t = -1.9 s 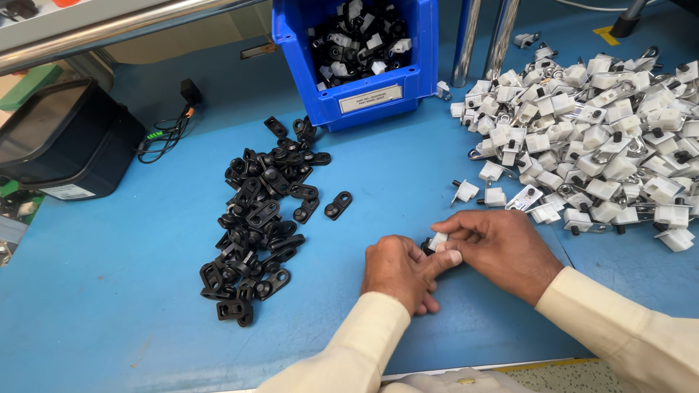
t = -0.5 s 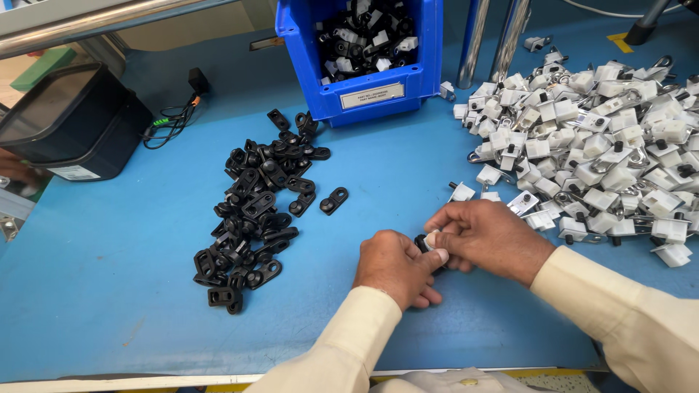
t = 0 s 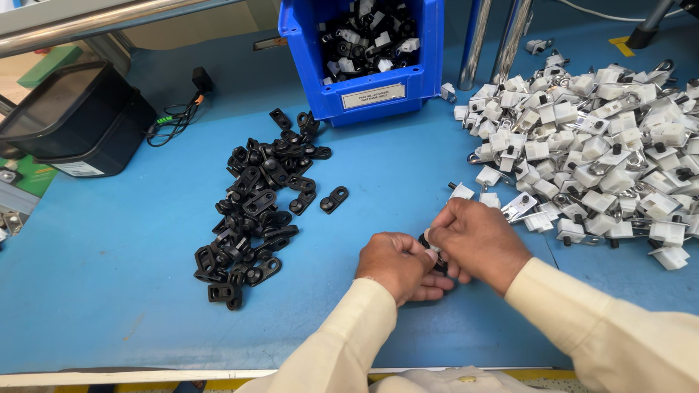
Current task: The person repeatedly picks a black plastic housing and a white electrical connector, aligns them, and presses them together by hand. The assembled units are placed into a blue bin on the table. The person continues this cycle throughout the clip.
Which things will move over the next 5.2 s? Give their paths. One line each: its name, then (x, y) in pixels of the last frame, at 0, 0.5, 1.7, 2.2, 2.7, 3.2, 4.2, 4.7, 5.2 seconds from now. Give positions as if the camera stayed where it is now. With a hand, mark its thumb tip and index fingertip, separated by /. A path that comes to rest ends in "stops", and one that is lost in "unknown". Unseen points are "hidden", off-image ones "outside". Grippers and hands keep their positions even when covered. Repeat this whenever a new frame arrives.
white connector with metal plate: (431, 245) (418, 252) (415, 252) (419, 253) (422, 259) (429, 245) (438, 240) (438, 248) (432, 258)
left hand: (433, 249)/(433, 261) (423, 264)/(412, 260) (422, 263)/(410, 241) (428, 264)/(415, 246) (431, 266)/(413, 253) (413, 238)/(424, 251) (434, 242)/(429, 255) (440, 249)/(427, 258) (448, 258)/(432, 260)
right hand: (429, 231)/(436, 236) (437, 224)/(433, 253) (452, 253)/(444, 265) (441, 251)/(436, 271) (437, 256)/(438, 271) (458, 234)/(449, 255) (454, 233)/(446, 250) (450, 229)/(448, 248) (444, 240)/(445, 251)

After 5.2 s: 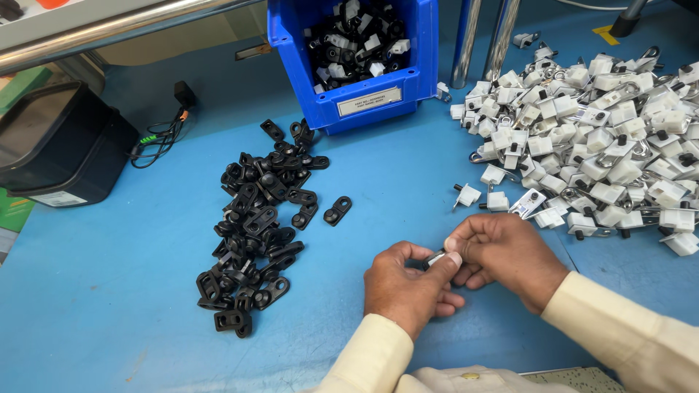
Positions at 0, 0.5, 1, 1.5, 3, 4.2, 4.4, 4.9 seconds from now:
black plastic housing: (437, 258) (451, 247) (441, 248) (445, 245) (443, 253) hidden hidden hidden
white connector with metal plate: (438, 260) (452, 248) (444, 251) (446, 246) (444, 251) hidden hidden hidden
black plastic housing: (337, 211) (337, 211) (337, 211) (337, 211) (337, 211) (346, 205) (351, 199) (392, 244)
white connector with metal plate: (497, 201) (497, 201) (497, 201) (497, 201) (497, 201) (503, 212) (493, 219) (472, 252)
left hand: (455, 259)/(438, 262) (451, 248)/(438, 263) (454, 251)/(440, 260) (457, 244)/(443, 257) (445, 265)/(442, 251) (351, 219)/(341, 202) (349, 208)/(349, 202) (381, 227)/(390, 238)
right hand: (448, 241)/(449, 252) (472, 221)/(458, 244) (457, 229)/(457, 246) (458, 228)/(461, 255) (468, 250)/(455, 242) (499, 222)/(496, 210) (493, 232)/(488, 198) (469, 247)/(465, 235)

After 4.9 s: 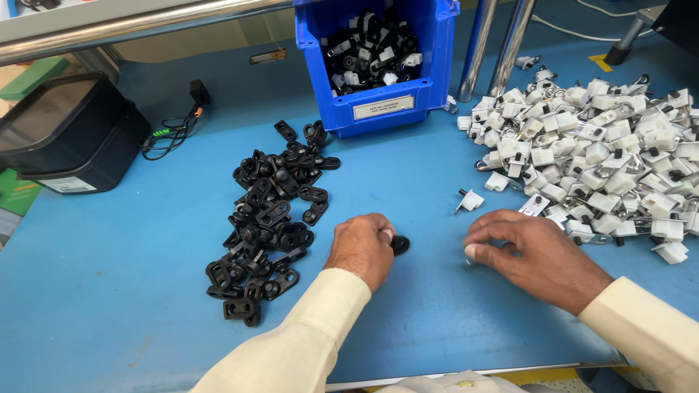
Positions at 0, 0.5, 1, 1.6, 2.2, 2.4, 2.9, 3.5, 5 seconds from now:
black plastic housing: (398, 245) (418, 268) (415, 264) (416, 266) (426, 270) (426, 271) (456, 273) (449, 267) (445, 267)
white connector with metal plate: (473, 257) (486, 262) (506, 275) (488, 272) (493, 257) (484, 256) (465, 256) (452, 260) (438, 251)
left hand: (384, 230)/(392, 241) (422, 238)/(415, 244) (405, 255)/(402, 249) (406, 256)/(395, 251) (416, 260)/(408, 259) (415, 261)/(407, 263) (444, 263)/(431, 264) (427, 262)/(429, 270) (443, 268)/(431, 284)
right hand: (468, 254)/(465, 243) (475, 270)/(474, 252) (489, 292)/(491, 269) (486, 273)/(481, 262) (486, 267)/(493, 244) (479, 268)/(488, 241) (464, 267)/(463, 245) (446, 272)/(449, 249) (437, 255)/(435, 246)

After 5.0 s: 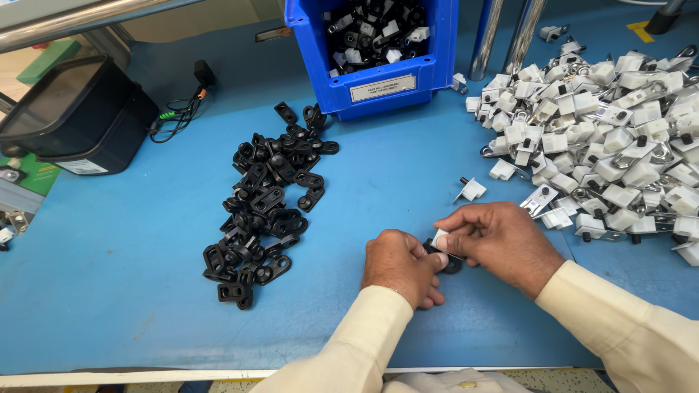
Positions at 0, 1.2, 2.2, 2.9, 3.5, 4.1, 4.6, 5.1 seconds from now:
black plastic housing: (443, 258) (439, 256) (446, 259) (425, 255) (436, 252) (436, 248) (430, 244) (430, 249)
white connector with metal plate: (440, 239) (441, 241) (434, 249) (420, 253) (429, 252) (431, 248) (425, 244) (428, 252)
left hand: (446, 257)/(432, 272) (444, 250)/(438, 266) (441, 258)/(432, 240) (426, 261)/(420, 243) (434, 261)/(425, 238) (436, 259)/(423, 238) (430, 253)/(415, 235) (441, 250)/(436, 245)
right hand: (442, 243)/(440, 233) (436, 237)/(442, 245) (437, 232)/(454, 259) (443, 257)/(435, 259) (449, 242)/(444, 265) (453, 242)/(448, 267) (453, 235)/(443, 261) (449, 244)/(447, 253)

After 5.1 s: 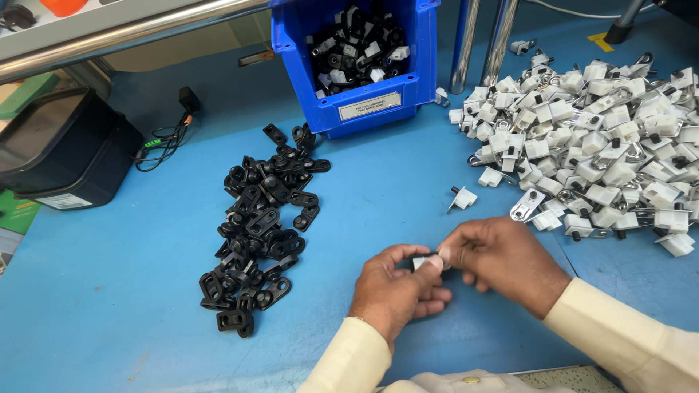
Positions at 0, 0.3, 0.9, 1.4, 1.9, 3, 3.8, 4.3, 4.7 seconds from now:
black plastic housing: (427, 259) (434, 260) (434, 254) (435, 244) (429, 246) (413, 216) hidden hidden hidden
white connector with metal plate: (425, 262) (431, 264) (436, 258) (436, 243) (427, 243) (406, 215) hidden hidden hidden
black plastic housing: (262, 223) (262, 223) (262, 223) (262, 223) (262, 223) (262, 223) (324, 215) (355, 211) (401, 253)
white connector with metal plate: (463, 198) (463, 198) (463, 198) (463, 198) (463, 198) hidden (470, 225) (486, 252) (472, 234)
left hand: (438, 259)/(432, 255) (437, 263)/(431, 264) (447, 262)/(435, 267) (439, 247)/(436, 262) (421, 235)/(427, 256) (417, 287)/(403, 271) (321, 228)/(305, 212) (347, 223)/(348, 223) (386, 240)/(387, 255)
right hand: (445, 253)/(444, 261) (448, 235)/(440, 253) (446, 234)/(446, 252) (446, 237)/(444, 258) (452, 242)/(436, 250) (420, 200)/(406, 189) (455, 239)/(455, 210) (484, 256)/(468, 239) (463, 245)/(459, 223)

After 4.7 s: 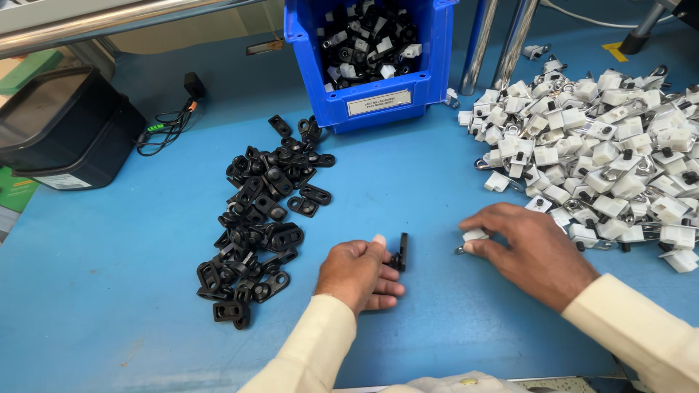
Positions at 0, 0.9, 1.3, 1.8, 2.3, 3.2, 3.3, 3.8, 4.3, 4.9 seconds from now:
black plastic housing: (401, 252) (399, 243) (402, 243) (406, 244) (409, 248) (437, 256) stops
white connector with metal plate: (473, 238) (489, 254) (481, 245) (467, 246) (458, 236) (440, 243) (439, 240) (436, 252) (431, 244) (429, 242)
left hand: (386, 239)/(385, 254) (391, 255)/(391, 224) (394, 247)/(383, 240) (401, 243)/(390, 241) (399, 242)/(391, 244) (430, 257)/(421, 268) (425, 255)/(421, 262) (416, 251)/(420, 262) (427, 251)/(416, 266) (439, 257)/(423, 275)
right hand: (463, 248)/(460, 225) (499, 261)/(476, 242) (483, 264)/(472, 227) (469, 258)/(456, 225) (458, 243)/(458, 223) (441, 254)/(437, 226) (439, 251)/(440, 223) (435, 262)/(432, 238) (430, 254)/(423, 234) (429, 245)/(424, 238)

